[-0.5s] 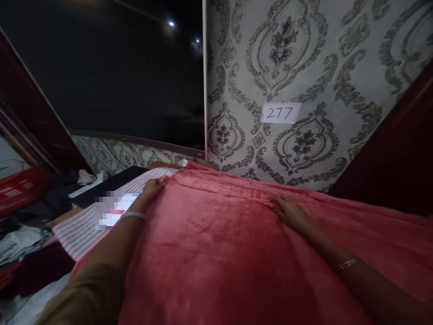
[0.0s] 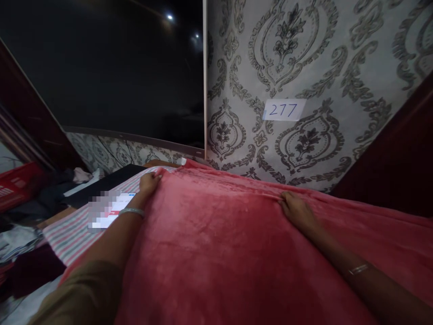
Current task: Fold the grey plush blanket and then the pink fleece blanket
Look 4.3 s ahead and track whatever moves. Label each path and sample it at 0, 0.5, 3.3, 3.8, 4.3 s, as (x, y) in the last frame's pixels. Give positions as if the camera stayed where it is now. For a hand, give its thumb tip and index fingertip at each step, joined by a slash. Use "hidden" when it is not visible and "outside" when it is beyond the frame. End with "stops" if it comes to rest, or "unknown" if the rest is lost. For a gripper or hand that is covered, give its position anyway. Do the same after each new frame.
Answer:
pink fleece blanket: (281, 244) (281, 246) (318, 299) (325, 316) (352, 320)
left hand: (160, 177)/(159, 179) (159, 173)/(157, 173) (182, 277)/(180, 248) (211, 302)/(196, 256) outside/(190, 287)

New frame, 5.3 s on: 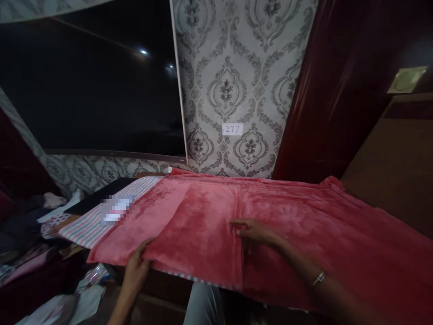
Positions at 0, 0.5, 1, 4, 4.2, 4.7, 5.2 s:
pink fleece blanket: (254, 226) (238, 218) (231, 216) (228, 217) stops
left hand: (146, 257)/(154, 240) (155, 264)/(155, 243) (153, 257)/(156, 248) (175, 259)/(185, 249) (183, 258)/(192, 248) (192, 261)/(200, 249) (200, 231)/(199, 214)

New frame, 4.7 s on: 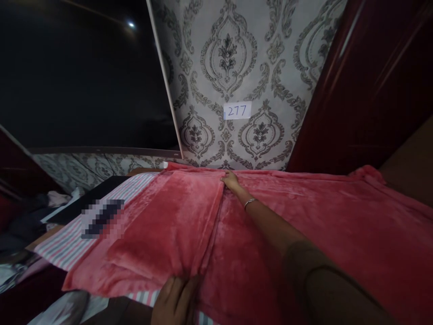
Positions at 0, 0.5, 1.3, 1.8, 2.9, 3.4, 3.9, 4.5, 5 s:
pink fleece blanket: (233, 230) (236, 231) (233, 227) (244, 237) (239, 217) (244, 227) (239, 225) (246, 223) (248, 228)
left hand: (188, 294)/(199, 277) (197, 254)/(196, 228) (151, 238)/(147, 222) unknown
right hand: (221, 180)/(222, 174) (210, 198)/(211, 183) (185, 271)/(182, 242) (220, 294)/(210, 257) unknown

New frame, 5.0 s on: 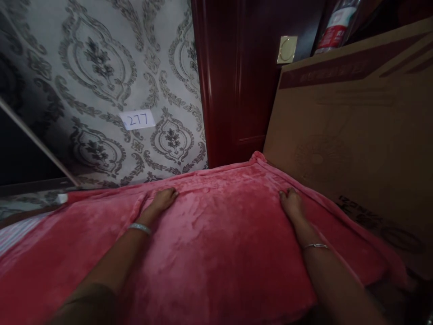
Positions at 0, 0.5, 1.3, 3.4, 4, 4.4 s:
pink fleece blanket: (162, 248) (164, 238) (164, 230) (133, 266) (118, 269) (121, 270)
left hand: (177, 194)/(176, 197) (173, 192)/(172, 197) (185, 187)/(185, 190) (197, 191)/(207, 191) (196, 197)/(191, 192) (198, 193)/(195, 197)
right hand: (282, 192)/(285, 191) (276, 188)/(279, 191) (268, 178)/(271, 179) (254, 214)/(244, 209) (217, 301)/(195, 265) (220, 305)/(195, 274)

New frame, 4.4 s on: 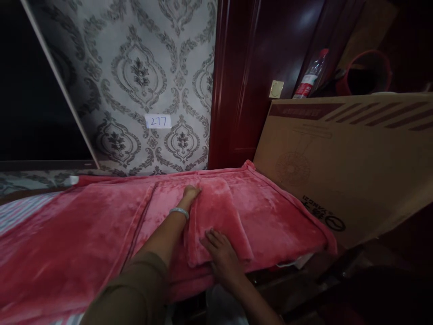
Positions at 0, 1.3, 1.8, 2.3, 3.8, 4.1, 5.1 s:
pink fleece blanket: (143, 232) (140, 233) (138, 234) (137, 232) (146, 223) (148, 223) (142, 233)
left hand: (200, 187)/(197, 190) (171, 196)/(174, 184) (168, 199)/(170, 188) (191, 189)/(187, 183) (208, 180)/(205, 179) (214, 194)/(211, 183) (229, 276)/(224, 243)
right hand: (216, 261)/(199, 241) (179, 278)/(161, 258) (167, 281)/(156, 264) (220, 245)/(217, 227) unknown

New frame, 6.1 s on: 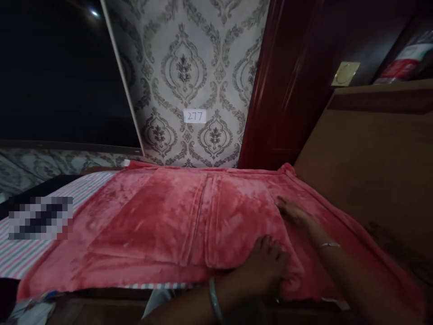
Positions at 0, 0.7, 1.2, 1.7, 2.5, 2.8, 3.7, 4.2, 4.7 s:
left hand: (292, 280)/(290, 255) (236, 270)/(257, 253) (235, 270)/(256, 256) (218, 282)/(238, 269) (120, 221)/(119, 224) (124, 206)/(122, 212) (160, 171)/(155, 177) unknown
right hand: (277, 202)/(275, 197) (293, 274)/(286, 257) (314, 289)/(294, 280) (301, 269)/(292, 264) (184, 249)/(184, 227) (186, 251)/(184, 230) (185, 255)/(178, 232) (179, 252)/(183, 225) (183, 254)/(182, 230)

